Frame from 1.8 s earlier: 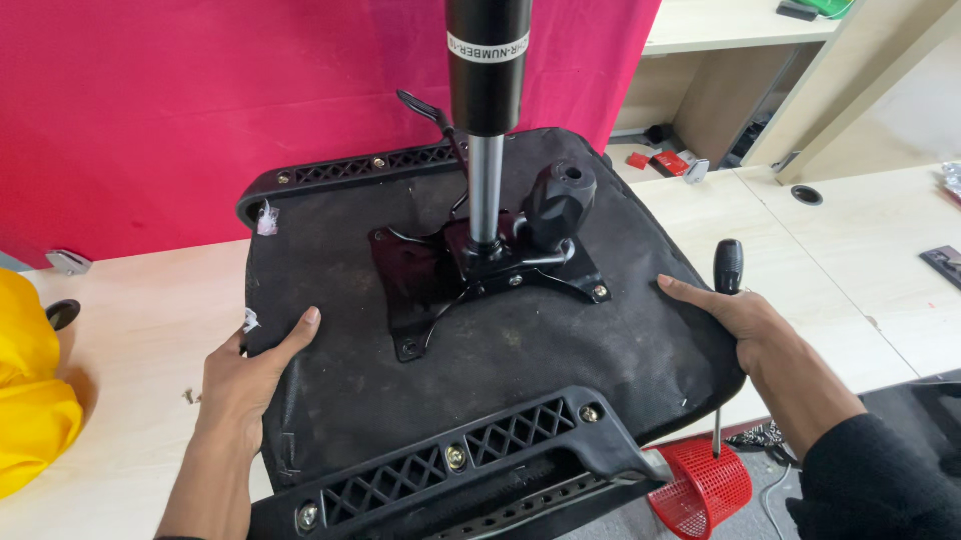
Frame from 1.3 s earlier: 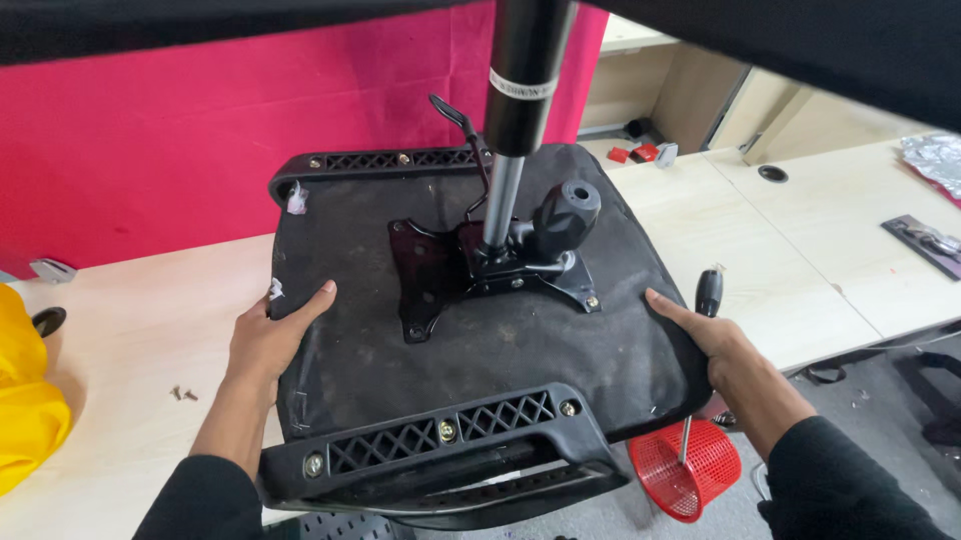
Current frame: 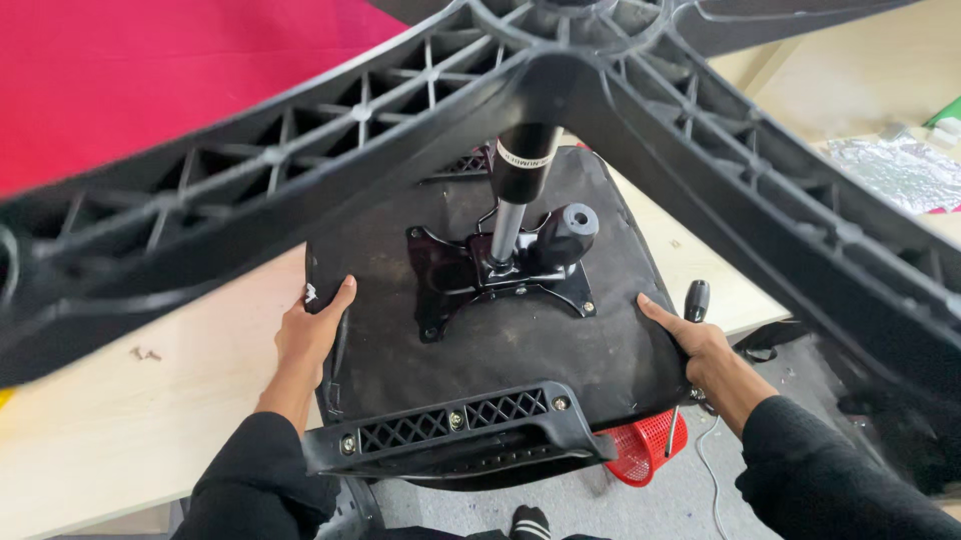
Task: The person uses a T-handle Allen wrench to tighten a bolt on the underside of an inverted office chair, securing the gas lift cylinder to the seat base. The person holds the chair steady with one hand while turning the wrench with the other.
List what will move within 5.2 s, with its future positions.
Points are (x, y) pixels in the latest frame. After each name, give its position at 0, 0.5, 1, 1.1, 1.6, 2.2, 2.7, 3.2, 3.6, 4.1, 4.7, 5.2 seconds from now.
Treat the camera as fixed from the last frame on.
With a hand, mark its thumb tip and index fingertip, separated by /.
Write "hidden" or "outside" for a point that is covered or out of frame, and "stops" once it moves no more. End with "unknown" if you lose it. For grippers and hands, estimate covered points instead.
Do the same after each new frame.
black office chair: (499, 267) (490, 252) (471, 243) (465, 242) (455, 242) (434, 236) (430, 235) (417, 244) (411, 258) (418, 257) (414, 257) (417, 269)
black-handled screwdriver: (691, 332) (708, 341) (652, 402) (642, 406) (633, 402) (616, 382) (620, 307) (603, 305) (601, 339) (595, 367) (624, 310) (615, 259)
left hand: (355, 285)/(325, 290) (337, 276)/(320, 305) (327, 224)/(292, 240) (327, 219)/(293, 233) (328, 227)/(289, 226) (412, 339)/(308, 395) (394, 342)/(274, 407) (356, 362)/(286, 359) (326, 367)/(271, 358) (318, 339)/(254, 343) (323, 373)/(251, 360) (470, 346)/(395, 321)
right hand: (645, 300)/(654, 329) (649, 309)/(655, 343) (608, 346)/(603, 380) (598, 348)/(594, 382) (592, 351)/(597, 391) (582, 326)/(590, 358) (571, 283)/(593, 293) (562, 282)/(574, 305) (558, 319)/(560, 338) (556, 331)/(554, 362) (570, 296)/(600, 315) (591, 241)/(599, 252)

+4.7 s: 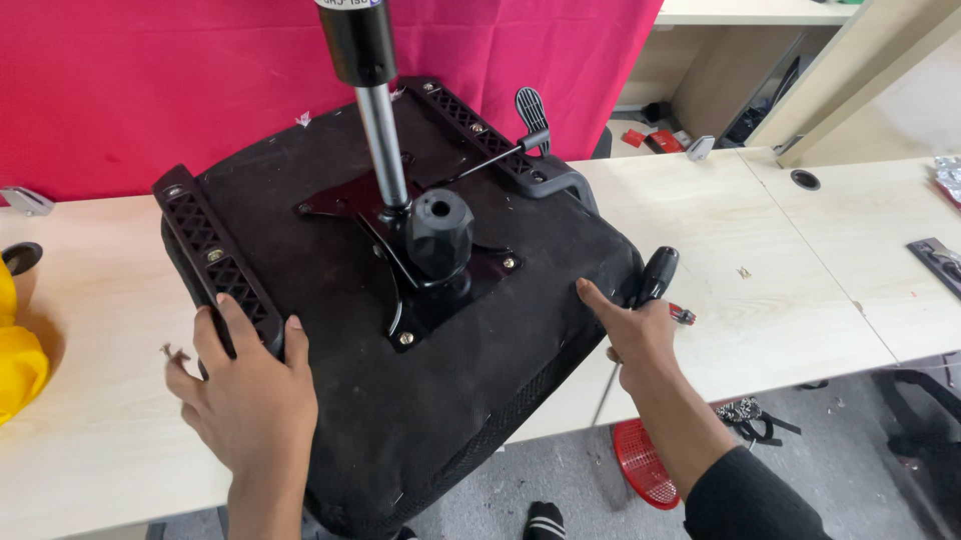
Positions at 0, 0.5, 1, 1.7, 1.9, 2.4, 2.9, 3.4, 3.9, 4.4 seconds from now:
black office chair: (399, 218) (397, 232) (380, 199) stops
black-handled screwdriver: (638, 310) (630, 253) (590, 178) (537, 178) (527, 169) (519, 163) (525, 173) (529, 174) (530, 173) (541, 179)
left hand: (294, 324)/(224, 299) (452, 322)/(376, 283) (422, 305)/(416, 276) (500, 245)/(494, 245) (494, 251)/(487, 247) (489, 258)/(480, 251) (488, 265)/(484, 250) (481, 271)/(482, 259) stops
right hand: (579, 285)/(611, 311) (604, 228)/(614, 242) (584, 166)/(605, 157) (525, 161)/(554, 145) (516, 151)/(567, 116) (517, 117)/(559, 25) (525, 76)/(541, 65) (563, 46)/(554, 66) (565, 31)/(548, 88) (598, 31)/(572, 93)

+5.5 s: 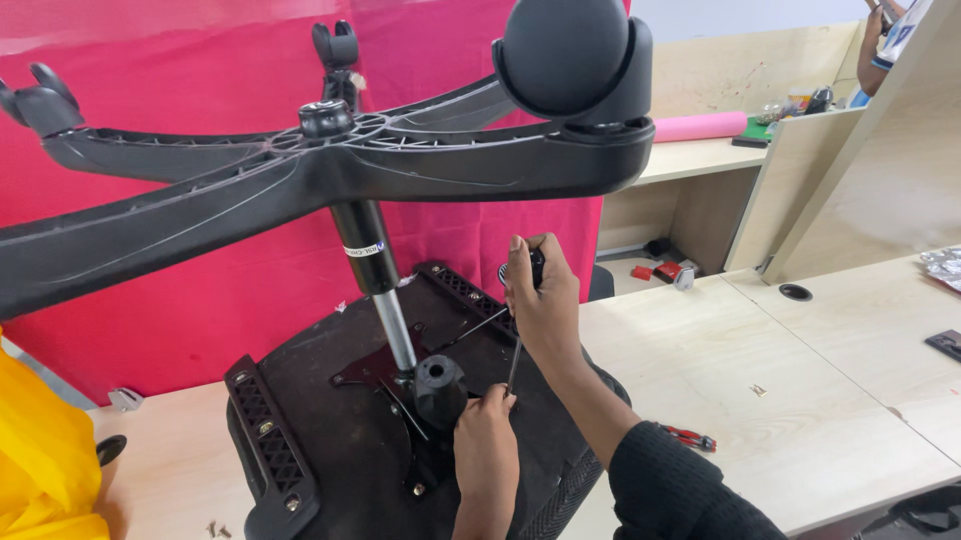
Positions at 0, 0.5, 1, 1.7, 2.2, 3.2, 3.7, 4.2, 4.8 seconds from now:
black-handled screwdriver: (522, 326) (519, 326) (520, 328) (520, 327) (506, 322) (509, 328) (506, 324) (510, 325) (495, 320)
right hand: (515, 241)/(514, 264) (508, 244)/(506, 265) (513, 246)/(512, 268) (510, 239)/(507, 267) (488, 244)/(488, 270) (497, 233)/(494, 273) (489, 231)/(486, 263) (502, 223)/(512, 274) (471, 261)/(479, 232)

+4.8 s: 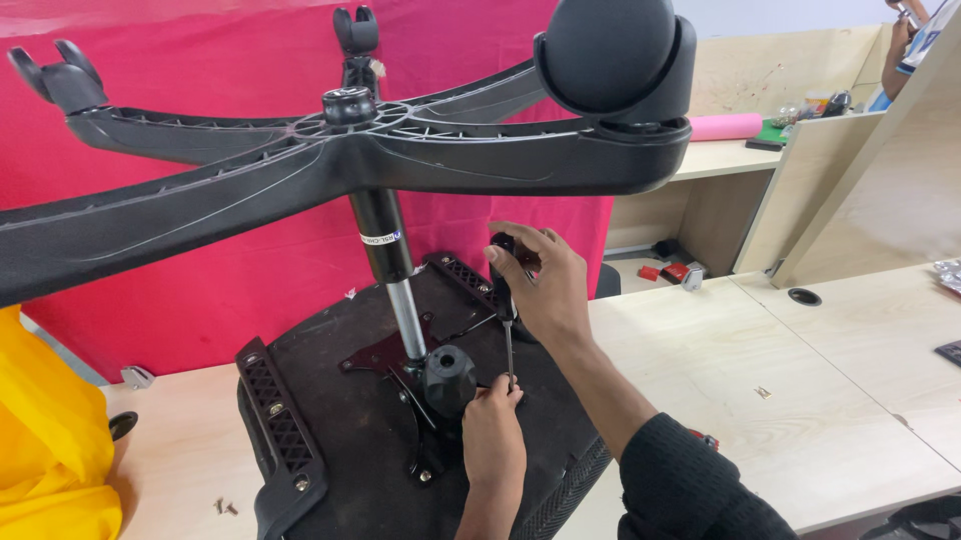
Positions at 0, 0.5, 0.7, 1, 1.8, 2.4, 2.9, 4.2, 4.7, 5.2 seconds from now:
right hand: (485, 251)/(494, 222) (485, 263)/(486, 235) (490, 262)/(478, 235) (487, 269)/(488, 239) (492, 264)/(487, 232) (484, 269)/(498, 230) (495, 270)/(491, 237) (479, 270)/(486, 241) stops

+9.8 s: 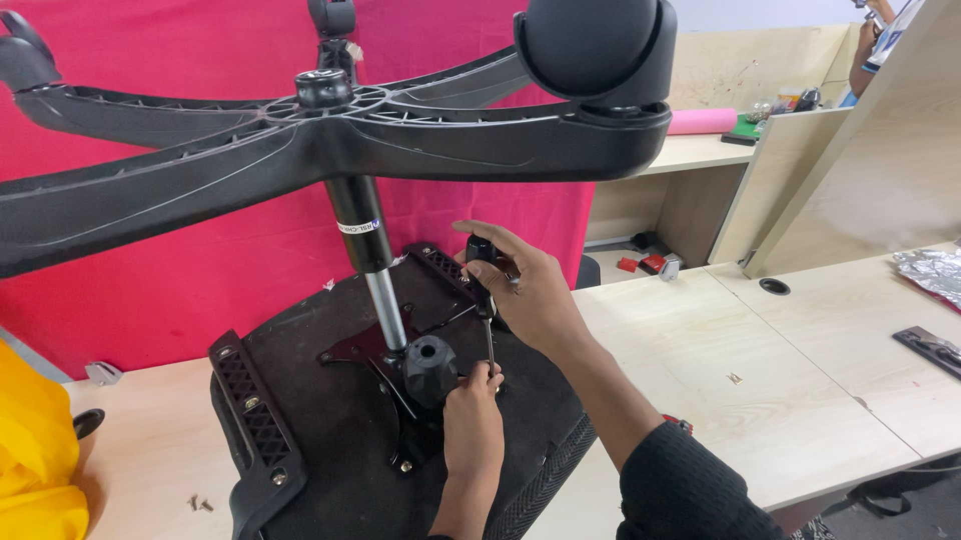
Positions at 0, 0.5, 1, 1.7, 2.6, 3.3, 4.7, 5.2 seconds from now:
right hand: (467, 268)/(461, 225) (466, 262)/(472, 226) (464, 263)/(468, 227) (465, 261)/(469, 224) (478, 264)/(475, 220) (477, 251)/(480, 213) (472, 258)/(469, 219) (471, 256)/(475, 222)

